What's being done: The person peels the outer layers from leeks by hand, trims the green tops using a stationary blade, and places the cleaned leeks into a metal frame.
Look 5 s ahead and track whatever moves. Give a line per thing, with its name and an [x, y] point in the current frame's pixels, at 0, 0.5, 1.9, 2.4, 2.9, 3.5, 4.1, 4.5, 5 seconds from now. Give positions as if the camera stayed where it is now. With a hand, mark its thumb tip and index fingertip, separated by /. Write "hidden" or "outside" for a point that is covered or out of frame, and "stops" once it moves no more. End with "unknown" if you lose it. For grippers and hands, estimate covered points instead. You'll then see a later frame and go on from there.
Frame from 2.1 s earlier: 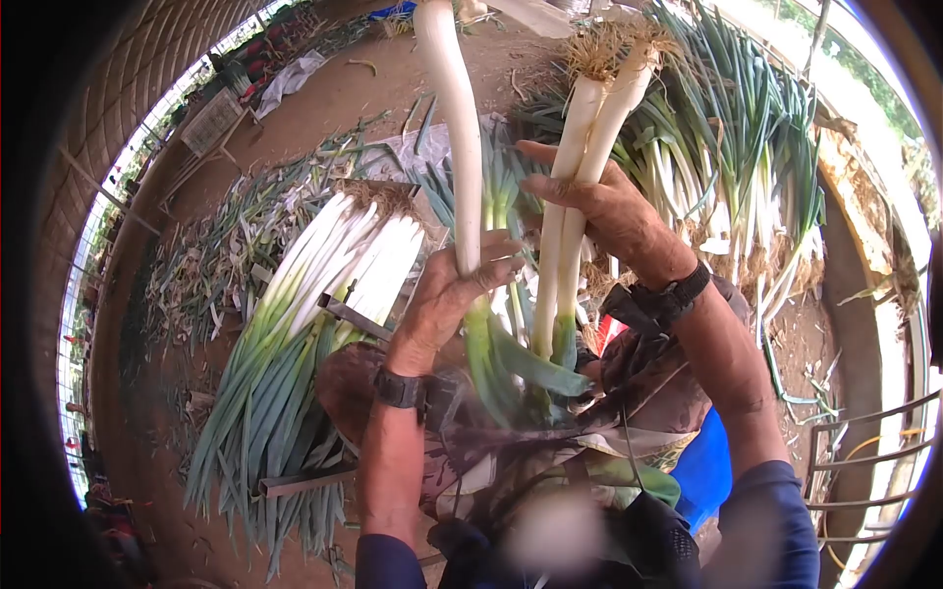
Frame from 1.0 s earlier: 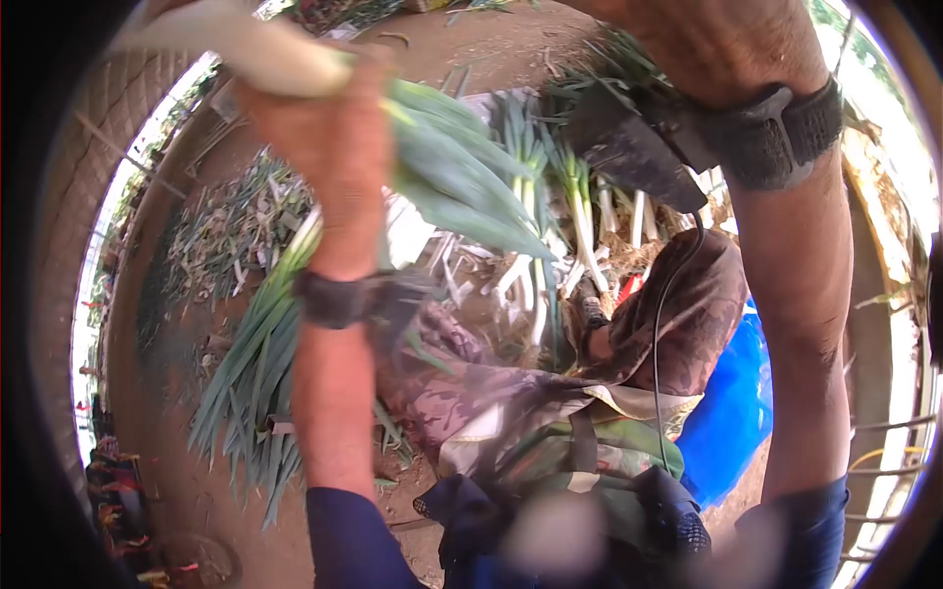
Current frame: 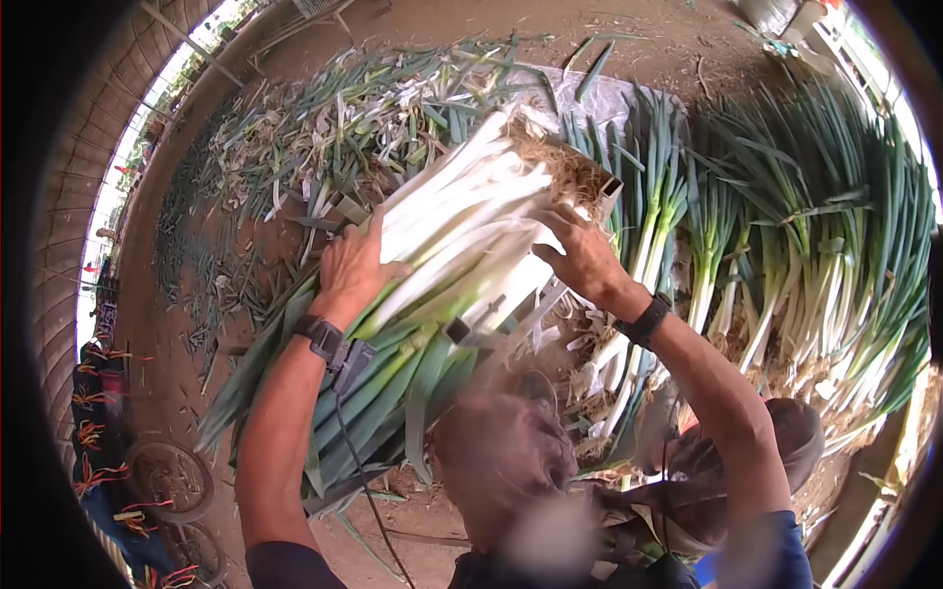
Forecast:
bunch of leeks: [405, 250] [399, 230] hidden hidden hidden hidden hidden hidden hidden
bunch of leeks: hidden hidden [637, 277] [635, 280] [605, 296] stops
single leek: hidden hidden [746, 312] [721, 292] [728, 248] [716, 261] [699, 286] [691, 293] [691, 293]
left hand: [404, 272]/[377, 205] [414, 261]/[395, 212] [660, 411]/[661, 385] [658, 402]/[658, 375] [645, 371]/[638, 367] [647, 369]/[640, 361] [642, 372]/[635, 364] [656, 371]/[647, 363] [655, 373]/[647, 367]
right hand: [541, 248]/[536, 215] [495, 189]/[479, 159] [617, 357]/[632, 350] [671, 338]/[695, 329] [686, 312]/[696, 304] [665, 336]/[676, 337] [662, 350]/[660, 355] [732, 345]/[738, 338] [732, 339]/[765, 325]

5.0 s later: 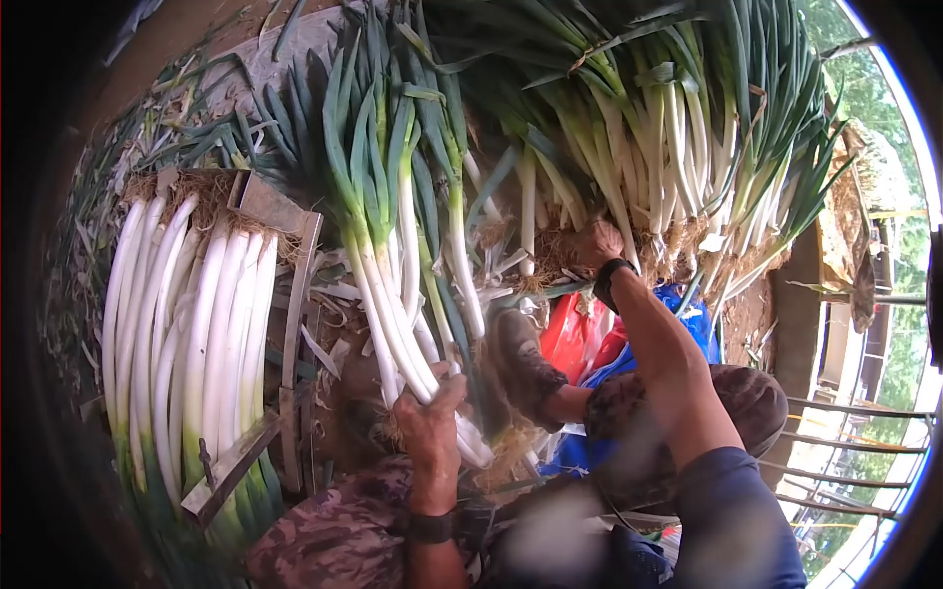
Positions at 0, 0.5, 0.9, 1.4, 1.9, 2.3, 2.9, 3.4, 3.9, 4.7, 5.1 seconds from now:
bunch of leeks: [371, 280] [376, 280] [380, 290] [423, 283] [464, 294] [457, 290] [455, 297] [456, 298] [479, 294] [430, 355] [442, 418]
left hand: [457, 381]/[447, 369] [463, 381]/[454, 371] [459, 372]/[444, 359] [506, 358]/[497, 346] [543, 396]/[536, 374] [533, 395]/[527, 383] [524, 393]/[513, 377] [526, 393]/[513, 377] [536, 407]/[527, 379] outside/[527, 578] outside/[531, 588]
right hand: [565, 236]/[603, 200] [536, 297]/[550, 242] [467, 360]/[470, 306] [510, 377]/[493, 342] [674, 214]/[674, 202] [651, 191]/[663, 184] [675, 186]/[671, 164] [636, 168]/[641, 169] [543, 296]/[556, 312] [579, 389]/[585, 331] [507, 565]/outside

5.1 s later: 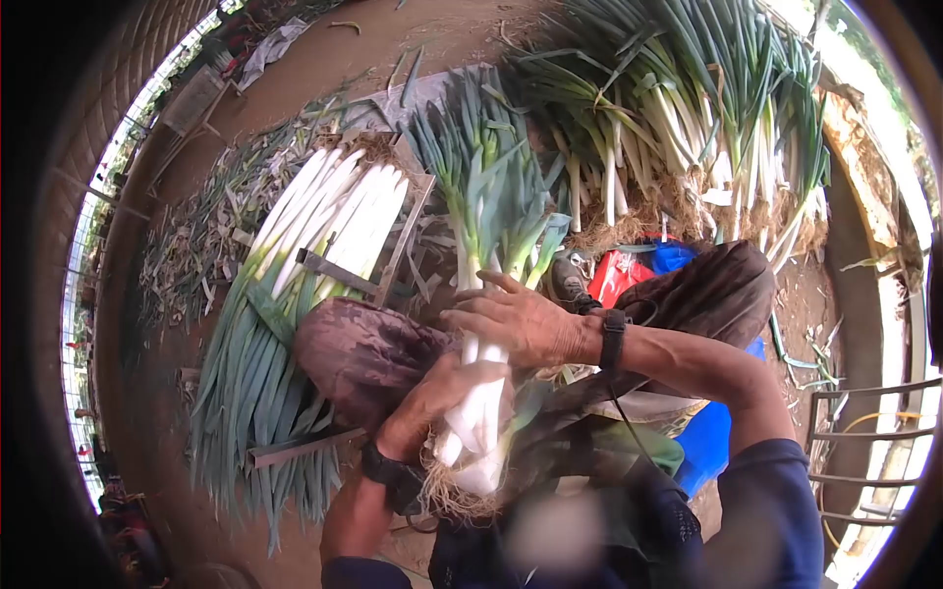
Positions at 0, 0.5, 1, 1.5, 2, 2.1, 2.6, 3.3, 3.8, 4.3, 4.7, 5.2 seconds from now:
bunch of leeks: [489, 287] [438, 282] [422, 289] [512, 107] [493, 110] [490, 114] [487, 159] [468, 152] hidden hidden [115, 480] [254, 282]
left hand: [499, 366]/[508, 372] [370, 409]/[416, 385] [367, 429]/[412, 423] [455, 492]/[433, 416] [571, 183]/[554, 158] [555, 188]/[544, 169] [509, 201]/[518, 188] [578, 252]/[456, 176] [326, 20]/[168, 17] unknown
right hand: [495, 345]/[448, 311] [473, 273]/[443, 232] [446, 280]/[438, 237] [503, 105]/[479, 80] [473, 19]/[415, 18] [482, 11]/[422, 27] [450, 100]/[438, 94] [482, 100]/[463, 59] unknown

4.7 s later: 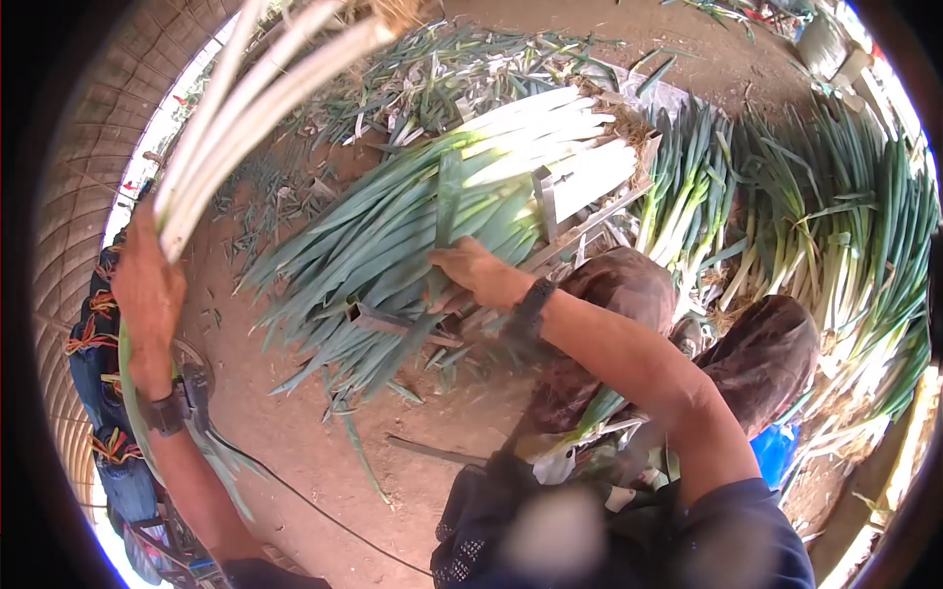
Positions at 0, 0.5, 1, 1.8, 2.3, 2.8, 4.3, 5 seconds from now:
bunch of leeks: [165, 236] [465, 154] [510, 139] [509, 141] [478, 145] [478, 145] hidden hidden
pair of leeks: hidden hidden hidden hidden hidden hidden [661, 219] [679, 202]
left hand: [152, 256]/[145, 195] [445, 145]/[451, 123] [510, 148]/[513, 136] [518, 173]/[525, 148] [459, 174]/[499, 137] [375, 270]/[408, 216] [518, 179]/[499, 151] [519, 182]/[505, 155]
right hand: [430, 255]/[428, 277] [407, 319]/[410, 316] [591, 161]/[590, 144] [586, 151]/[583, 115] [579, 169]/[580, 137] [568, 166]/[583, 139] [634, 247]/[639, 259] [664, 238]/[670, 243]

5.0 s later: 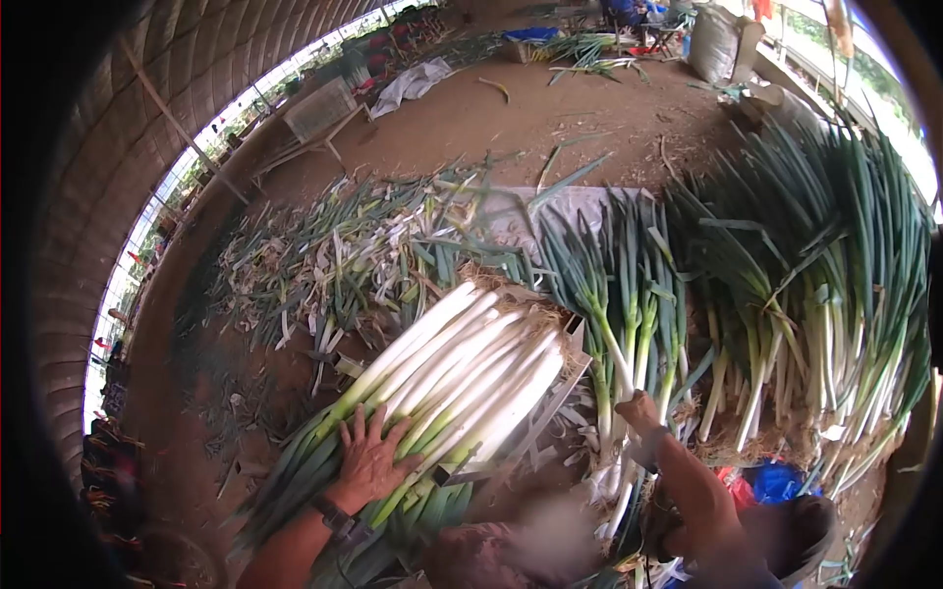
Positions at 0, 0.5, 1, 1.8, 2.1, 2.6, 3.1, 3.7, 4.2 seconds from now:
pair of leeks: [626, 353] [627, 414] [686, 522] [688, 500] hidden hidden outside outside hidden
right hand: [619, 405]/[628, 403] [633, 463]/[627, 460] [690, 583]/[674, 571] unknown

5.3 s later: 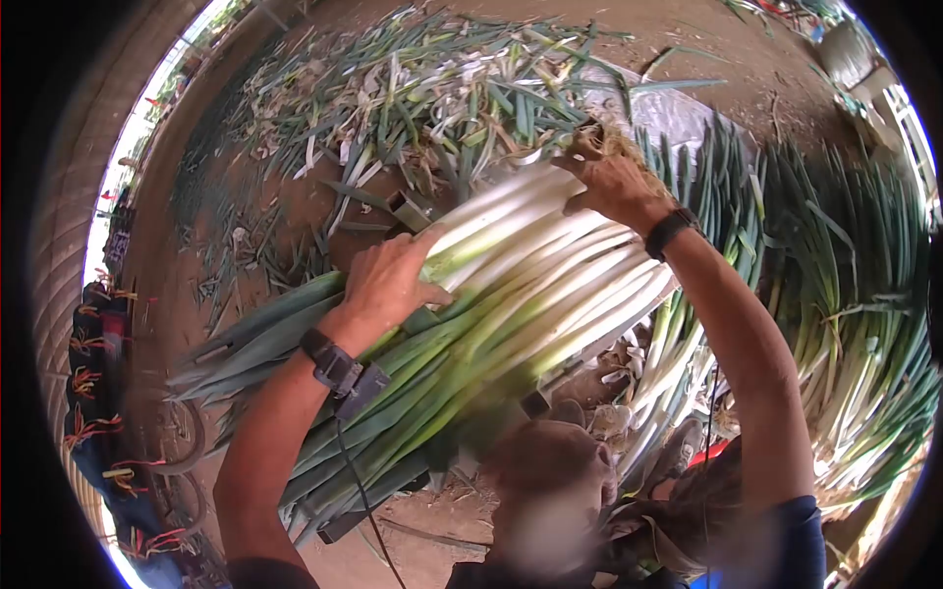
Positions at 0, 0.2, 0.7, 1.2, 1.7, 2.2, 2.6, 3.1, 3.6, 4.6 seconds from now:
pair of leeks: [449, 239] [432, 243] [417, 259] [411, 262] hidden hidden hidden hidden hidden hidden
thick curved leek: hidden hidden hidden hidden [700, 331] [702, 334] [765, 415] [754, 506] [704, 530] [446, 301]
left hand: [442, 301]/[439, 225] [417, 327]/[408, 238] [408, 325]/[381, 258] [408, 328]/[379, 267] [400, 311]/[389, 257] [398, 309]/[379, 254] [513, 345]/[561, 267] [766, 411]/[774, 416] [619, 491]/[704, 461] [438, 349]/[430, 289]
right hand: [572, 212]/[552, 162] [575, 211]/[558, 162] [516, 213]/[511, 177] [472, 235]/[457, 201] [730, 320]/[720, 320] [653, 388]/[653, 391] [706, 475]/[701, 466] outside/[700, 570] [735, 562]/[718, 560] [606, 543]/[618, 514]

